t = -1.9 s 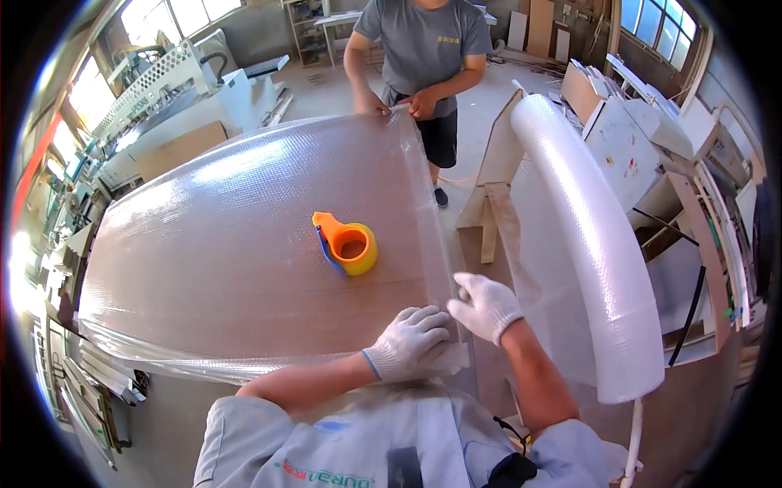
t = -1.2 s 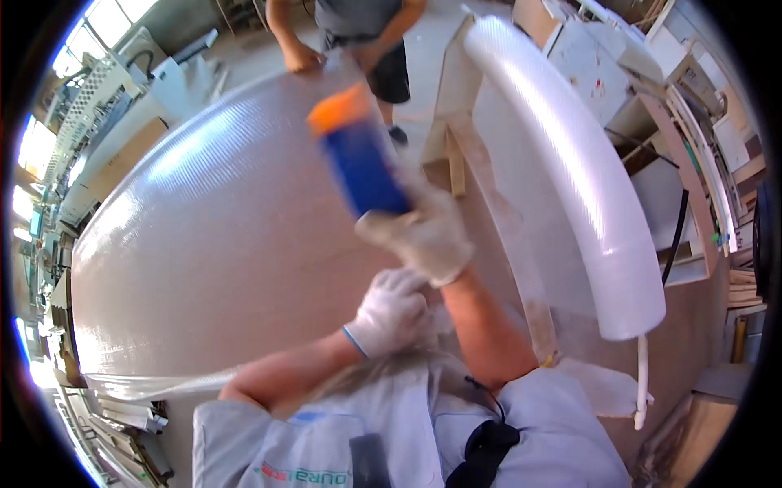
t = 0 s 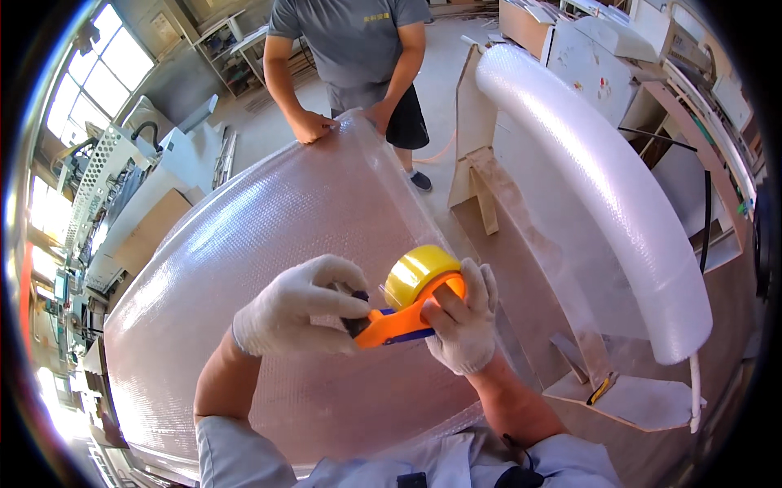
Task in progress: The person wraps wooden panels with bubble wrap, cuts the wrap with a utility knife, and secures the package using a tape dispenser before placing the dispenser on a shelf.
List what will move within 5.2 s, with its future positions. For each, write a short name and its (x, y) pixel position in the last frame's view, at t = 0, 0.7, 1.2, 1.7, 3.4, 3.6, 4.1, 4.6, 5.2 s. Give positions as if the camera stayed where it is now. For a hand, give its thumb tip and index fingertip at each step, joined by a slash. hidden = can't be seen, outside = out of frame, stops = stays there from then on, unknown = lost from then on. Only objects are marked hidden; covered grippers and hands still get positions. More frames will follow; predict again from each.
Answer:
orange and blue tape dispenser: (409, 299) (403, 315) (399, 300) (409, 284) (445, 258) (441, 264) (434, 255) (510, 357) (530, 433)
bubble wrap sheet: (287, 317) (287, 317) (287, 317) (287, 317) (287, 317) (287, 317) (330, 384) (342, 444) (395, 433)
left hand: (354, 352)/(361, 314) (389, 312)/(400, 287) (377, 305)/(391, 271) (407, 246)/(404, 244) (343, 113)/(339, 111) (353, 141)/(352, 139) (499, 407)/(496, 388) (492, 384)/(487, 383) (499, 385)/(496, 358)
right hand: (426, 315)/(426, 308) (409, 323)/(409, 307) (405, 325)/(404, 307) (411, 321)/(416, 301) (448, 316)/(451, 296) (440, 310)/(438, 301) (433, 257)/(432, 270) (512, 370)/(498, 362) (532, 453)/(524, 440)

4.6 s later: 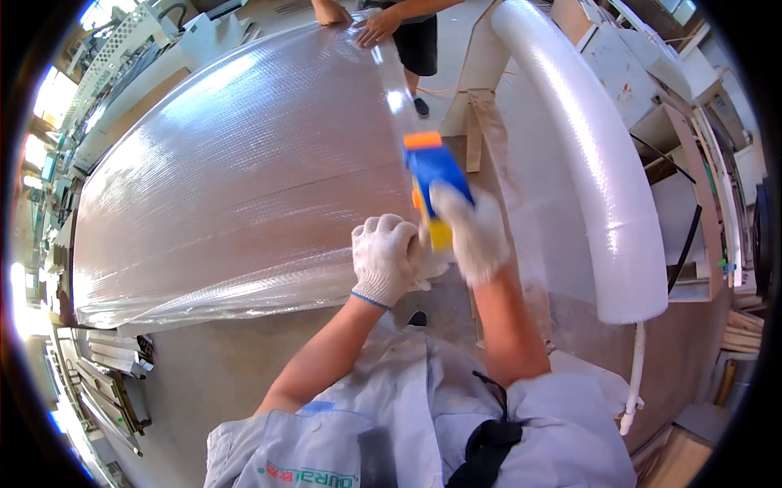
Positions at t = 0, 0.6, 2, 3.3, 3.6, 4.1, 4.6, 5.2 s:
orange and blue tape dispenser: (436, 183) (445, 321) (489, 237) (431, 143) (428, 150) (426, 134) (395, 33) (400, 40)
bubble wrap sheet: (250, 189) (275, 186) (302, 198) (280, 182) stops
left hand: (419, 240)/(414, 237) (425, 244)/(427, 206) (468, 287)/(464, 273) (442, 303)/(444, 296) (430, 292)/(427, 301) (422, 232)/(397, 253) (426, 221)/(395, 265) (400, 71)/(371, 58)
right hand: (435, 192)/(426, 198) (446, 350)/(440, 336) (530, 227)/(515, 212) (456, 123)/(423, 119) (449, 134)/(418, 128) (445, 111)/(418, 113) (409, 21)/(394, 21) (420, 30)/(408, 29)

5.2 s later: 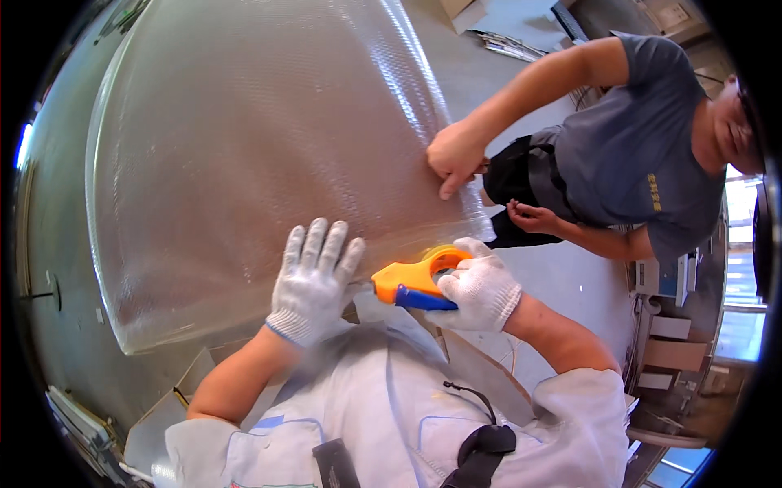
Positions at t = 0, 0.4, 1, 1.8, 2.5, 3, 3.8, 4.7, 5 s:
orange and blue tape dispenser: (422, 279) (525, 241) (522, 234) (505, 182) (377, 243) (162, 242) (161, 124) (132, 132) (132, 132)
bubble wrap sheet: (269, 152) (269, 152) (269, 152) (255, 84) (223, 85) (223, 85) (223, 85) (219, 54) (224, 49)
left hand: (349, 288)/(356, 242) (340, 290)/(344, 244) (457, 259)/(479, 236) (460, 252)/(462, 242) (228, 326)/(222, 295) (150, 347)/(142, 330) (81, 292)/(73, 272) (115, 108)/(119, 101) (111, 100)/(112, 97)
right hand: (444, 314)/(451, 289) (536, 272)/(543, 251) (528, 256)/(540, 246) (491, 196)/(508, 202) (369, 275)/(372, 249) (177, 268)/(180, 240) (163, 139)/(178, 134) (101, 155)/(104, 144) (101, 144)/(101, 141)

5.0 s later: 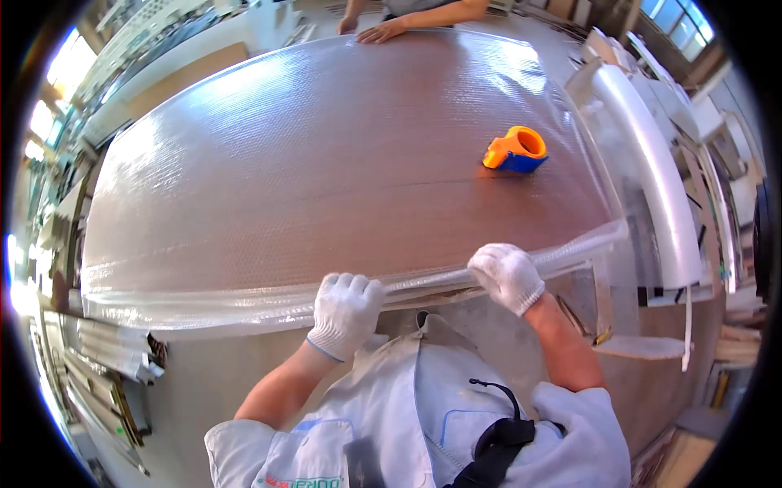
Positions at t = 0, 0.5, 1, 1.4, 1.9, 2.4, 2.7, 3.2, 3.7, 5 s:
orange and blue tape dispenser: (516, 151) (516, 151) (516, 150) (366, 117) (324, 128) (345, 134) (352, 139) (371, 124) (376, 136) (381, 125)
bubble wrap sheet: (342, 171) (366, 166) (372, 171) (321, 165) (379, 170) (379, 170) (379, 170) (379, 170) (379, 170) (342, 180)
left hand: (380, 302)/(376, 299) (391, 262)/(381, 260) (398, 266)/(383, 265) (379, 278)/(377, 270) (299, 137)/(309, 113) (346, 95)/(346, 98) (349, 28)/(345, 31) (356, 19)/(350, 22) (364, 36)/(359, 39) (385, 279)/(381, 262)
right hand: (475, 273)/(475, 268) (456, 251)/(463, 247) (531, 166)/(533, 150) (348, 152)/(366, 131) (328, 174)/(336, 148) (333, 175)/(346, 160) (341, 170)/(358, 159) (359, 156)/(381, 148) (363, 173)/(387, 161) (381, 124)/(381, 133)

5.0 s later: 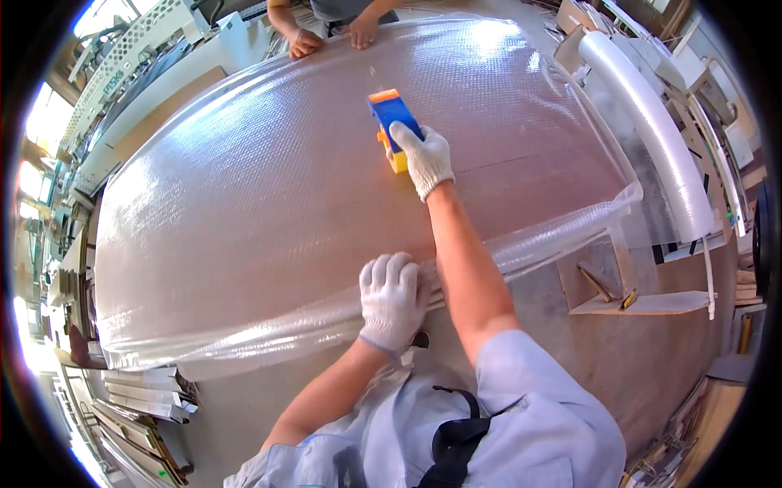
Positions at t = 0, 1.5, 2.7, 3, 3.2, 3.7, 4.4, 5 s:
orange and blue tape dispenser: (395, 127) (403, 366) (178, 258) (188, 249) (212, 234) (114, 253) (114, 263) (143, 250)
bubble wrap sheet: (348, 189) (278, 199) (222, 230) (225, 223) (233, 225) (214, 228) (239, 205) (239, 205)
left hand: (427, 286)/(421, 269) (389, 294)/(383, 264) (164, 344)/(162, 344) (166, 336)/(164, 335) (169, 334)/(167, 332) (159, 329)/(161, 321) (107, 251)/(112, 252) (158, 121)/(161, 119)
right hand: (394, 125)/(393, 135) (426, 365)/(443, 351) (194, 335)/(192, 333) (194, 277)/(190, 258) (215, 262)/(220, 253) (120, 274)/(119, 266) (127, 284)/(124, 273) (143, 271)/(151, 263)

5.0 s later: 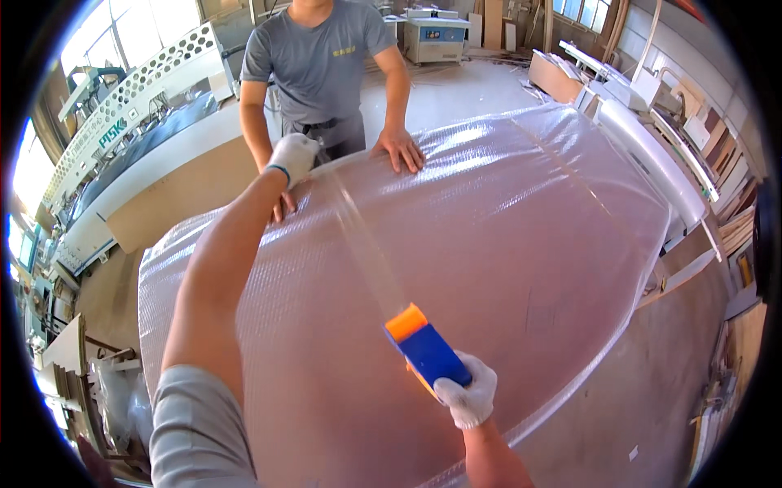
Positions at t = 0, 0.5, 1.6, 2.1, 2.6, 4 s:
orange and blue tape dispenser: (426, 351) (434, 351) (432, 360) (447, 372) outside outside
bubble wrap sheet: (403, 287) (403, 287) (403, 287) (390, 343) (411, 340) (301, 402)
left hand: (307, 163)/(306, 163) (320, 155)/(315, 160) (352, 251)/(349, 244) (470, 452)/(466, 447) (463, 449)/(460, 436) outside
right hand: (428, 384)/(434, 367) (438, 397)/(450, 369) (436, 368)/(436, 369) (450, 355)/(444, 355) outside/(519, 484) outside/(357, 476)

